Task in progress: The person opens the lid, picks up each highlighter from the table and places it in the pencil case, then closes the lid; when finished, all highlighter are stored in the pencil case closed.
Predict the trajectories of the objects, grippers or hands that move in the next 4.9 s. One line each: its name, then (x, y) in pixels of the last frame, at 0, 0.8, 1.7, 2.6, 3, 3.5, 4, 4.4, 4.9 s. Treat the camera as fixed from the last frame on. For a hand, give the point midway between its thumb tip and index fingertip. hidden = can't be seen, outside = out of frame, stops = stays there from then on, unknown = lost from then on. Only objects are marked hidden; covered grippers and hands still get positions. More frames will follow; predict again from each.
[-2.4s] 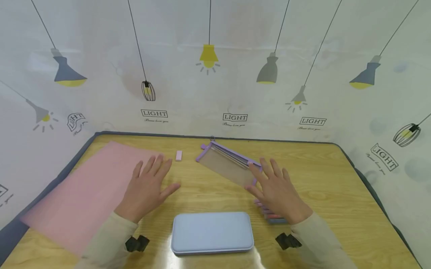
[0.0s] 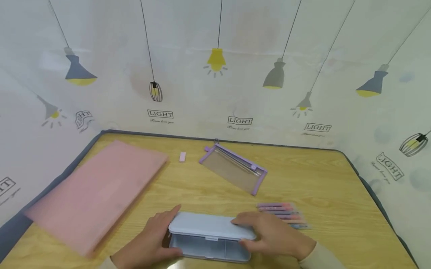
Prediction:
light blue pencil case: (211, 236) (211, 222) stops
lilac and pink highlighter: (276, 205) (276, 205) (276, 205) (276, 201) (270, 203) (232, 224) (219, 232) stops
right hand: (234, 225) (245, 186) (278, 198) (278, 196) (275, 199) (237, 218) (226, 229) (224, 232) (232, 227)

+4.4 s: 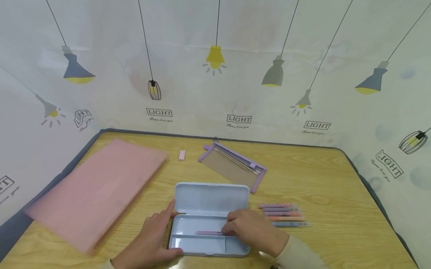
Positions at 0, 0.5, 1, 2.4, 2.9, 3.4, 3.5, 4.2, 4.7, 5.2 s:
pink highlighter: (277, 205) (277, 205) (277, 205) (277, 205) (277, 199) (232, 221) (228, 225) (218, 229) stops
right hand: (223, 230) (231, 225) (269, 195) (279, 200) (281, 197) (241, 217) (235, 220) (225, 225) stops

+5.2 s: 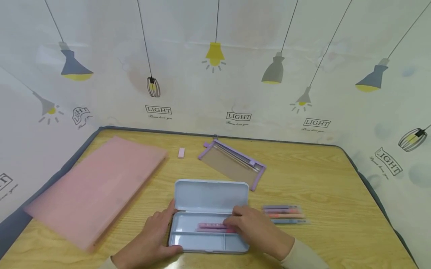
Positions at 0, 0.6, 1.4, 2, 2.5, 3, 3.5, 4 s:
gray-violet highlighter: (281, 207) (281, 207) (280, 204) (281, 202) (244, 215) (221, 225) stops
right hand: (227, 222) (271, 200) (283, 200) (284, 198) (253, 211) (228, 221) (226, 222) (236, 216)

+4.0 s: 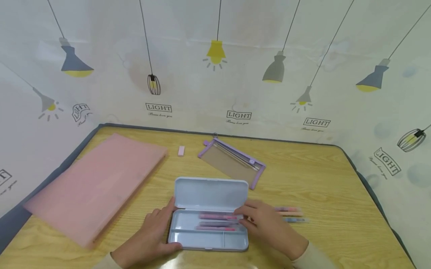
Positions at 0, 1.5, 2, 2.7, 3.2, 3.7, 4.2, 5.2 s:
purple highlighter: (284, 209) (284, 209) (281, 209) (276, 201) (237, 214) (219, 220) stops
right hand: (235, 214) (282, 202) (281, 204) (278, 199) (245, 211) (225, 219) (224, 220) (274, 198)

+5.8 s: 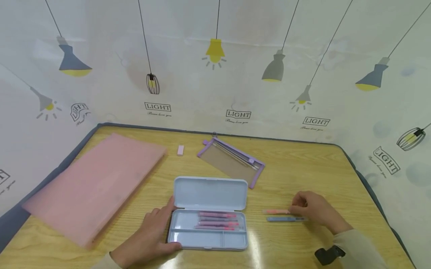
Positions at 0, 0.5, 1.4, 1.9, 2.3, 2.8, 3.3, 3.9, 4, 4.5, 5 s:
orange highlighter: (282, 212) (282, 211) (282, 202) (270, 200) (234, 214) (219, 228) (194, 240) stops
right hand: (288, 204) (286, 206) (286, 202) (276, 200) (245, 211) (226, 225) (204, 235) (205, 241) (205, 240) (240, 217) (286, 210)

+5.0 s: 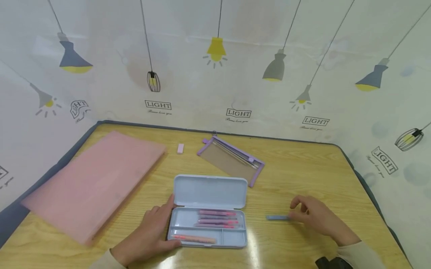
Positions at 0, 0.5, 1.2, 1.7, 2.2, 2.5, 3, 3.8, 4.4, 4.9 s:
blue highlighter: (284, 217) (285, 217) (284, 216) (274, 218) (232, 220) (215, 227) (193, 232) stops
right hand: (285, 208) (289, 211) (290, 213) (280, 214) (244, 217) (226, 223) (209, 227) (204, 228) (234, 178) (240, 175)

